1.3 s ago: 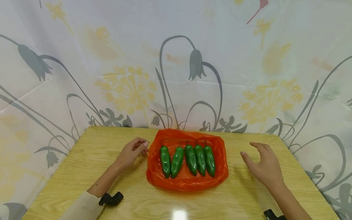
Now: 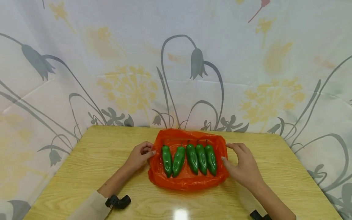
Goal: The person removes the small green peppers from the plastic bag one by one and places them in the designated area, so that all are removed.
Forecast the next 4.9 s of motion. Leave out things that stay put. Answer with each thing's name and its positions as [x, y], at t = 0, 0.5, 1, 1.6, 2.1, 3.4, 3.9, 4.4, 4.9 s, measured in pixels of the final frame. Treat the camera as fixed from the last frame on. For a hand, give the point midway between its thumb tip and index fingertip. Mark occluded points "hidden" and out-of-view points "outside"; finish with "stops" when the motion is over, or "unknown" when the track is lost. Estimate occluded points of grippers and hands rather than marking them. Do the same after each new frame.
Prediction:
small green pepper: [211, 159] [211, 159] [211, 159] [211, 155] [210, 155] [210, 155] [208, 154] [208, 153] [213, 149]
right hand: [225, 152] [216, 151] [209, 151] [208, 149] [210, 150] [211, 153] [210, 152] [209, 152] [215, 149]

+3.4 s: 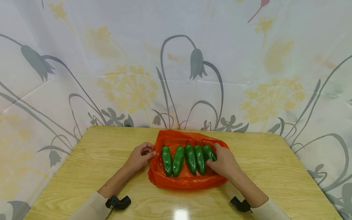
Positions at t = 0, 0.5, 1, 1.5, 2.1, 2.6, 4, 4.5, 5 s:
small green pepper: [210, 155] [208, 154] [208, 153] [213, 149] [228, 146] [235, 144] [234, 151] stops
right hand: [211, 153] [210, 152] [209, 153] [215, 149] [229, 142] [236, 140] [236, 148] stops

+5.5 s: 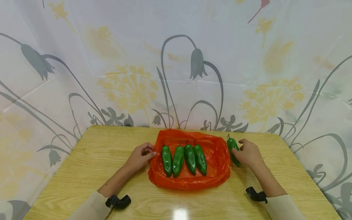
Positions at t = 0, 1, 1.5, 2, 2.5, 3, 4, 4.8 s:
right hand: [237, 146] [228, 142] [220, 144] [211, 149] [206, 153] [200, 155] [201, 158] [205, 155]

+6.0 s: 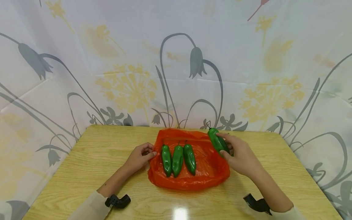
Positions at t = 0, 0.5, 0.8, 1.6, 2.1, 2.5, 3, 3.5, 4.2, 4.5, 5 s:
small green pepper: [218, 142] [227, 140] [231, 140] [240, 141] [242, 145] [244, 148] stops
right hand: [219, 143] [227, 139] [232, 138] [242, 141] [246, 144] [248, 147] [248, 150] [247, 149] [239, 142] [233, 141] [223, 142]

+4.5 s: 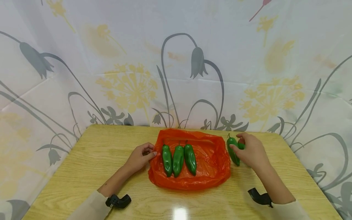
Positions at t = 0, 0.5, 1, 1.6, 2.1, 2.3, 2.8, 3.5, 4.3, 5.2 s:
small green pepper: [190, 159] [190, 159] [190, 159] [190, 159] [190, 159] [190, 159] [190, 158] [194, 159] [196, 157] [198, 153]
right hand: [234, 141] [224, 143] [211, 147] [200, 150] [193, 149] [192, 149] [191, 150] [192, 153] [195, 151] [197, 150]

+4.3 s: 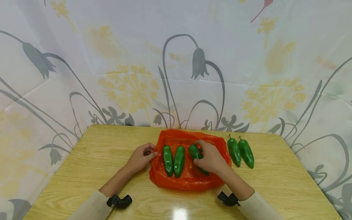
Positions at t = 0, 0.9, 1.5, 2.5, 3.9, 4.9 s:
small green pepper: [197, 157] [198, 154] [205, 154] [223, 153] [248, 149] [258, 148]
right hand: [196, 151] [198, 150] [204, 151] [222, 148] [246, 146] [258, 144]

